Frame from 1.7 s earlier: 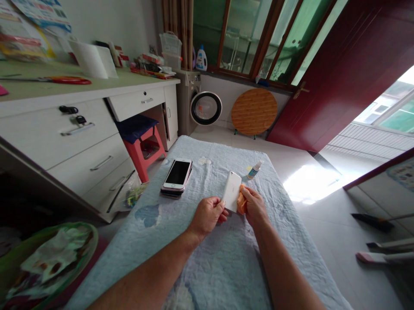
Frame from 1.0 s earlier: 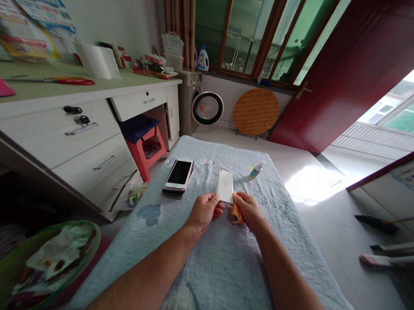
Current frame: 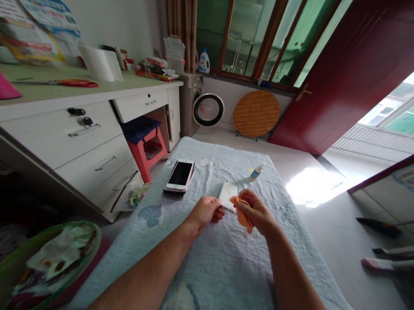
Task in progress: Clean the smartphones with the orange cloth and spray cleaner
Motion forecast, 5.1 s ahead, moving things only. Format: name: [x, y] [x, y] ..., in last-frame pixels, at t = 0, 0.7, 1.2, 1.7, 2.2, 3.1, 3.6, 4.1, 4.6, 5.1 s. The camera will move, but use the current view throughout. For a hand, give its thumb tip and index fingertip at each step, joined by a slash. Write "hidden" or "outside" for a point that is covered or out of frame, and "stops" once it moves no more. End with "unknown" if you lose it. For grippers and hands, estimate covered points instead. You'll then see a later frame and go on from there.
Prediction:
small white smartphone: [228, 195] [228, 201] [226, 203] [226, 201] [225, 196] [228, 202] [229, 197] [228, 199] [227, 194] [231, 187]
orange cloth: [243, 215] [232, 189] [225, 190] [225, 185] [220, 198] [233, 198] [224, 206] [237, 196] [240, 208] [240, 213]
left hand: [224, 198]/[222, 208] [223, 209]/[222, 217] [227, 212]/[221, 220] [227, 208]/[220, 217] [222, 209]/[219, 215] [224, 207]/[220, 216] [221, 203]/[219, 212] [220, 203]/[217, 210] [217, 196]/[215, 203] [221, 196]/[219, 205]
right hand: [237, 203]/[239, 203] [233, 191]/[228, 192] [226, 192]/[220, 194] [225, 185]/[221, 189] [222, 198]/[218, 203] [234, 198]/[230, 203] [227, 211]/[220, 211] [239, 198]/[232, 197] [240, 196]/[238, 191] [243, 196]/[236, 195]

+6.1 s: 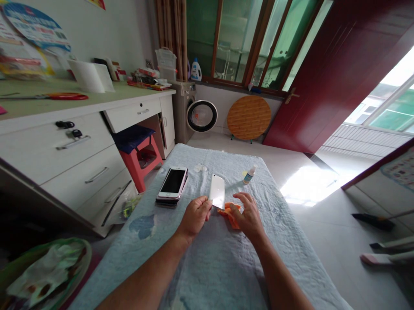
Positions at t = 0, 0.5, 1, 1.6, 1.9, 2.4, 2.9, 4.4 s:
small white smartphone: [217, 191] [213, 191] [218, 198] [220, 202] [219, 202] [222, 201] [226, 202] [262, 196]
orange cloth: [230, 215] [227, 209] [238, 207] [242, 206] [244, 204] [251, 210] stops
left hand: [211, 201]/[208, 212] [209, 204]/[207, 210] [218, 214]/[216, 217] [221, 222]/[214, 203] [220, 219]/[210, 207] [214, 218]/[218, 212] [205, 209]/[207, 197] [206, 209]/[208, 199]
right hand: [232, 205]/[231, 198] [227, 211]/[226, 204] [240, 203]/[238, 203] [245, 202]/[243, 202] [243, 202]/[245, 203] [219, 209]/[226, 200] [228, 213]/[232, 194] [259, 202]/[267, 193]

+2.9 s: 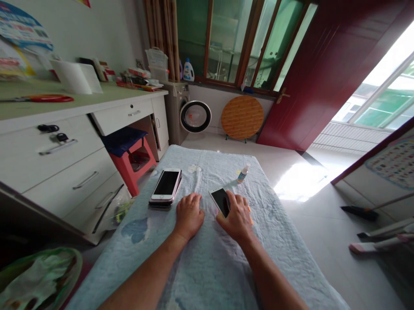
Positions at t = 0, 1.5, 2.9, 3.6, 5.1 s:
small white smartphone: [221, 201] [256, 194] stops
right hand: [222, 212]/[226, 193] [253, 200]/[260, 191] [254, 200]/[262, 193] [255, 198]/[263, 192] [248, 191]/[247, 188]

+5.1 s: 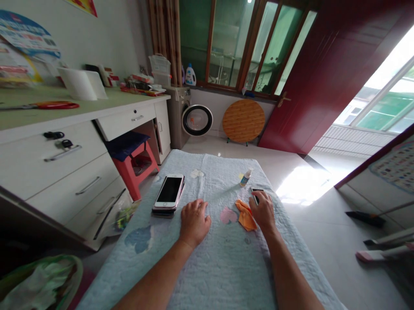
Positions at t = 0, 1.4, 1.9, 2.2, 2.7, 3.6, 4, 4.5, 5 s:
orange cloth: [245, 215] [245, 215] [245, 215] [240, 208] [232, 208] stops
larger white smartphone: [169, 191] [169, 191] [169, 191] [169, 191] [169, 191] [172, 189] [173, 189] [175, 188] [197, 190]
left hand: [206, 216]/[207, 205] [206, 217]/[208, 205] [206, 216]/[207, 205] [206, 217]/[208, 206] [207, 211]/[212, 202] [177, 198]/[165, 190] [177, 198]/[164, 186] [179, 198]/[164, 185] [195, 205]/[187, 183]
right hand: [252, 198]/[251, 194] [238, 190]/[235, 182] [238, 204]/[237, 197] [241, 212]/[236, 210] [234, 216]/[228, 209] [237, 217]/[228, 206] [237, 217]/[229, 207] [237, 217]/[229, 208] [236, 213]/[229, 209]

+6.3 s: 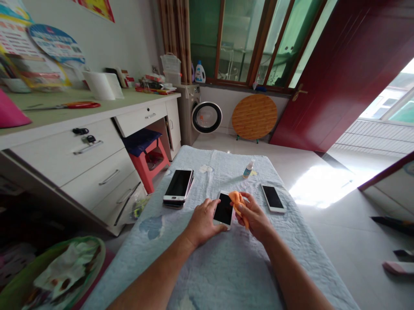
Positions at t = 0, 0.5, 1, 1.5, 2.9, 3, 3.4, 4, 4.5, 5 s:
orange cloth: [239, 206] [228, 202] [230, 209] [225, 217] [230, 204] [230, 202] [230, 203] [228, 209] [230, 204] [225, 215]
right hand: [239, 203]/[239, 196] [232, 207]/[230, 210] [235, 213]/[227, 208] [225, 216]/[226, 220] [232, 206]/[226, 200] [232, 202]/[229, 203] [237, 210]/[228, 205] [227, 208]/[224, 209] [230, 204]/[226, 202] [224, 215]/[221, 220]

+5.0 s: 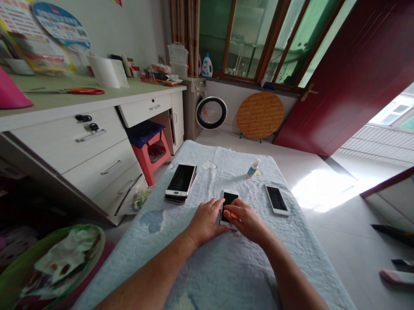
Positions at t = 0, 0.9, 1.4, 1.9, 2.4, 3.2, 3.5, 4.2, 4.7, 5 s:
orange cloth: [228, 214] [238, 198] [230, 189] [235, 192] [248, 192] [238, 191] [227, 189] [237, 191] [240, 221] [237, 207]
left hand: [227, 228]/[226, 202] [228, 230]/[228, 206] [230, 231]/[228, 207] [231, 228]/[227, 211] [237, 231]/[233, 210] [234, 227]/[228, 206] stops
right hand: [227, 214]/[224, 218] [241, 202]/[235, 198] [230, 189]/[227, 190] [234, 191]/[231, 192] [246, 192]/[243, 190] [237, 191]/[235, 189] [228, 188]/[224, 188] [238, 192]/[234, 191] [241, 223]/[234, 223] [239, 208]/[234, 208]

